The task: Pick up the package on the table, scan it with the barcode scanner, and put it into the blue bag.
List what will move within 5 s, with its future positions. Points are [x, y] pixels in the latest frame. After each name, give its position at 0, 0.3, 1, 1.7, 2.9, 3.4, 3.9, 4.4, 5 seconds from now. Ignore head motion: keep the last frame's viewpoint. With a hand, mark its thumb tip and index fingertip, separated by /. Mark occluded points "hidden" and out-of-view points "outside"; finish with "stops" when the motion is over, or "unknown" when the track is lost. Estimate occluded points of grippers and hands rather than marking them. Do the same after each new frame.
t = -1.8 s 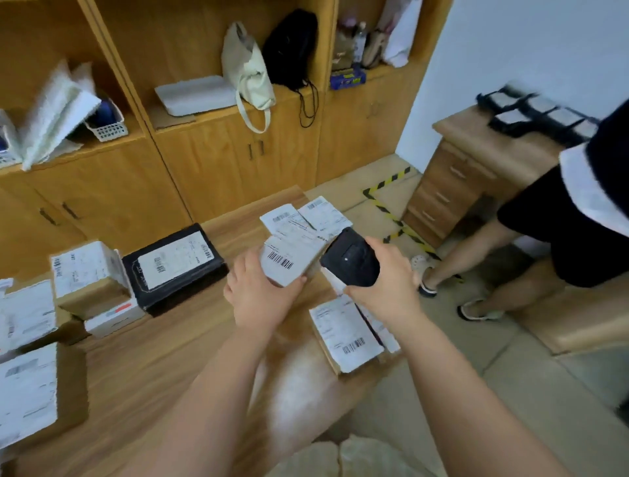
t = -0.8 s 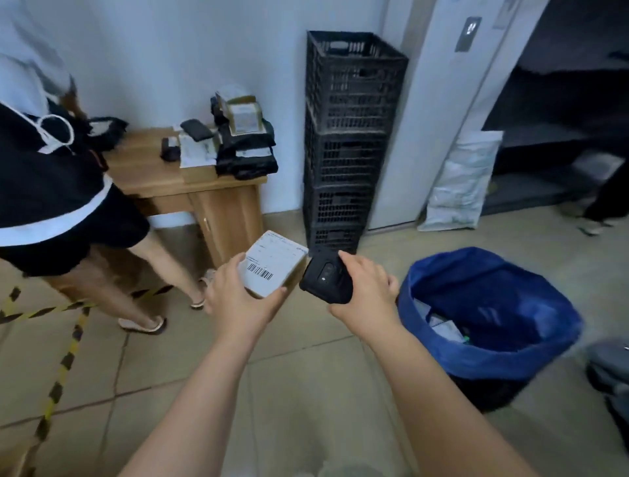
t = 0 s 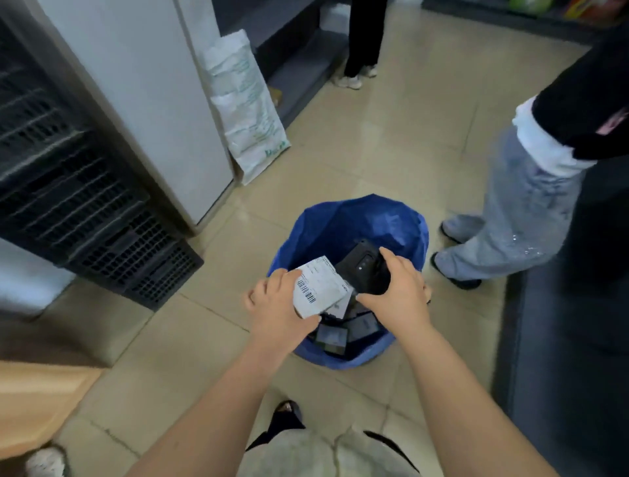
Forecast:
black handheld barcode scanner: [365, 269] [380, 244] [354, 268] [330, 277] [372, 180] [332, 109] [256, 186] outside hidden
small cardboard box with white label: [316, 287] [312, 249] [317, 263] [302, 268] [303, 274] [303, 274] [303, 274] [303, 274] hidden
left hand: [315, 318]/[298, 274] [316, 273]/[297, 241] [322, 278]/[307, 263] [311, 286]/[300, 271] [344, 175]/[345, 156] [298, 110]/[296, 84] [200, 210]/[169, 178] outside unknown
right hand: [358, 291]/[381, 244] [368, 261]/[395, 228] [346, 277]/[367, 263] [326, 286]/[340, 270] [366, 199]/[386, 166] [336, 136]/[339, 83] [282, 208]/[244, 152] outside unknown

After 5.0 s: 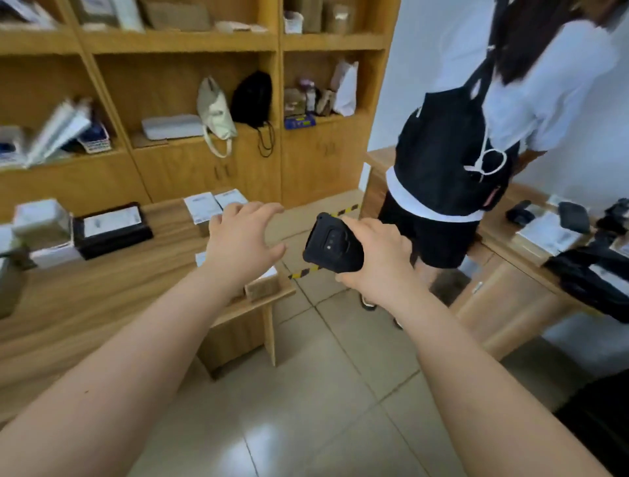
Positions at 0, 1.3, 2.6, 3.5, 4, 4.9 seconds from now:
black handheld barcode scanner: [333, 244] [215, 249] [116, 248] [151, 235] [202, 217] outside
cardboard box with overhanging white label: [202, 261] [194, 259] [78, 254] [120, 231] [166, 207] [567, 374]
left hand: [288, 240]/[282, 204] [217, 270]/[179, 268] [86, 281]/[56, 251] [121, 255]/[105, 222] [169, 227]/[153, 198] [561, 409]/[542, 329]
right hand: [334, 272]/[340, 215] [226, 259]/[215, 234] [128, 257]/[106, 228] [160, 246]/[149, 214] [201, 232]/[212, 202] outside

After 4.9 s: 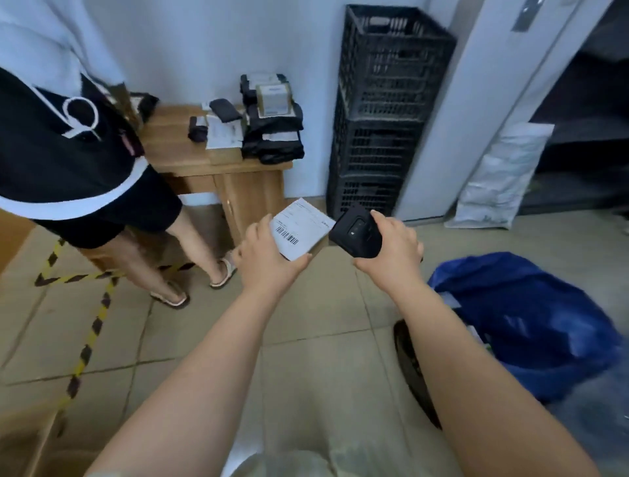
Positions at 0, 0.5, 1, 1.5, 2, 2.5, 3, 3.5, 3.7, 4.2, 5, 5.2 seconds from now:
black handheld barcode scanner: [357, 232] [500, 234] [573, 273] [571, 303] [522, 336] [522, 331] [589, 293] outside outside outside outside outside
cardboard box with overhanging white label: [300, 228] [448, 218] [515, 240] [528, 278] [503, 325] [488, 330] [488, 330] [488, 330] [488, 330] hidden hidden hidden
left hand: [314, 251]/[269, 213] [444, 238]/[431, 200] [505, 254]/[504, 225] [523, 289]/[516, 266] [498, 334]/[501, 320] [495, 322]/[507, 315] [554, 282]/[579, 274] outside outside outside outside unknown
right hand: [356, 256]/[372, 210] [484, 248]/[524, 225] [553, 276]/[605, 277] [554, 302]/[594, 310] [508, 331]/[537, 346] [508, 327]/[539, 341] [571, 293]/[616, 300] outside outside outside outside outside

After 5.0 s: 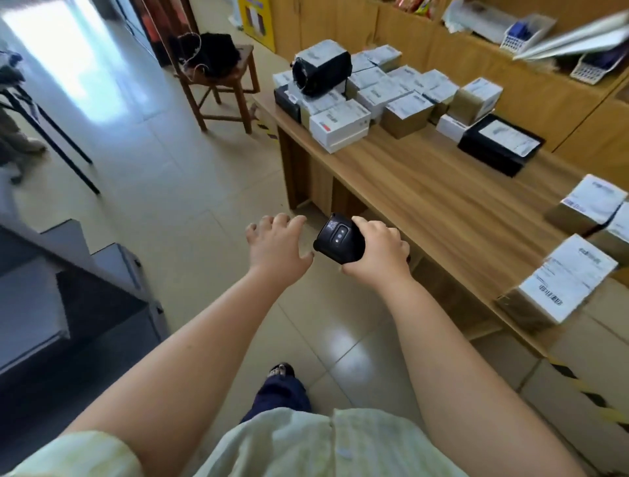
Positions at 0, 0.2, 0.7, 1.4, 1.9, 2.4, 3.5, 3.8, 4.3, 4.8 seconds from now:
black handheld barcode scanner: [340, 240] [339, 200] [329, 126] [347, 54] [353, 44] [360, 31] [331, 35] [329, 37] [376, 38] [404, 108]
black plastic-wrapped package: [321, 67] [321, 67] [321, 67] [322, 57] [325, 74] [328, 64] [313, 20] [314, 18] [369, 31] [413, 89]
left hand: [311, 247]/[302, 215] [295, 195]/[289, 166] [300, 122]/[296, 100] [316, 50]/[300, 36] [327, 51]/[313, 62] [320, 44]/[320, 51] [309, 20]/[300, 19] [310, 19]/[299, 15] [362, 26]/[362, 32] [404, 79]/[415, 79]
right hand: [341, 263]/[353, 215] [330, 220]/[355, 181] [321, 144]/[344, 111] [344, 65]/[359, 44] [344, 54]/[368, 35] [349, 42]/[373, 24] [330, 43]/[344, 18] [328, 43]/[341, 21] [360, 49]/[393, 28] [382, 111]/[415, 111]

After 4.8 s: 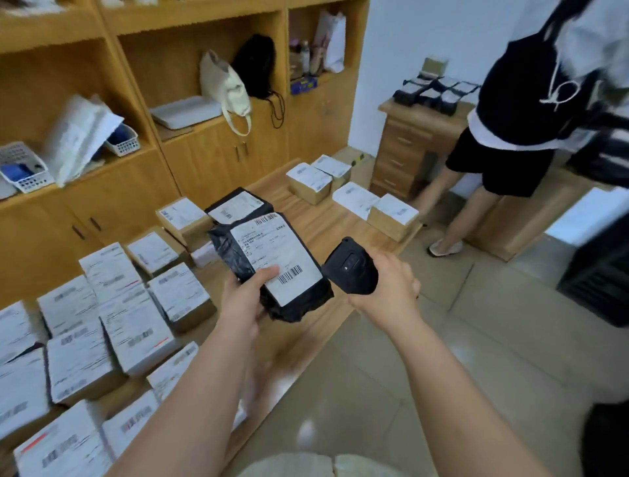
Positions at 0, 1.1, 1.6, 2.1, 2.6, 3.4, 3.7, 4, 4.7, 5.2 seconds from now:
black handheld barcode scanner: [351, 267] outside outside outside outside outside outside outside outside outside
black plastic-wrapped package: [273, 264] outside outside outside outside outside outside stops
left hand: [278, 268]/[257, 259] outside outside outside outside outside outside outside outside outside
right hand: [348, 293]/[356, 255] outside outside outside outside outside outside outside outside outside

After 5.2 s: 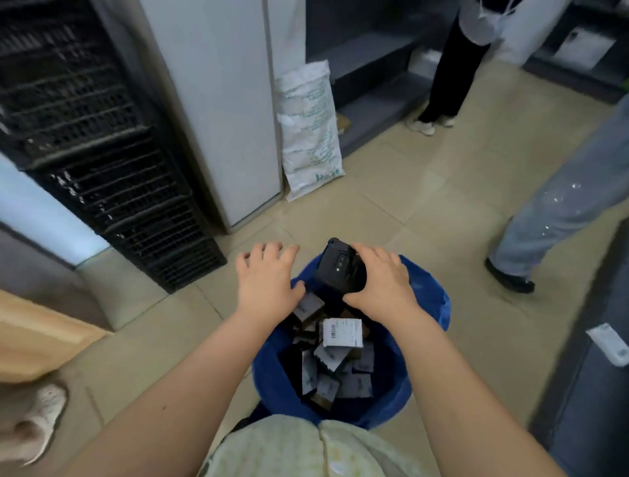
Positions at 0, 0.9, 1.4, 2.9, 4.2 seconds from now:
black handheld barcode scanner: [341, 267] outside hidden hidden hidden
right hand: [346, 295]/[351, 244] outside unknown

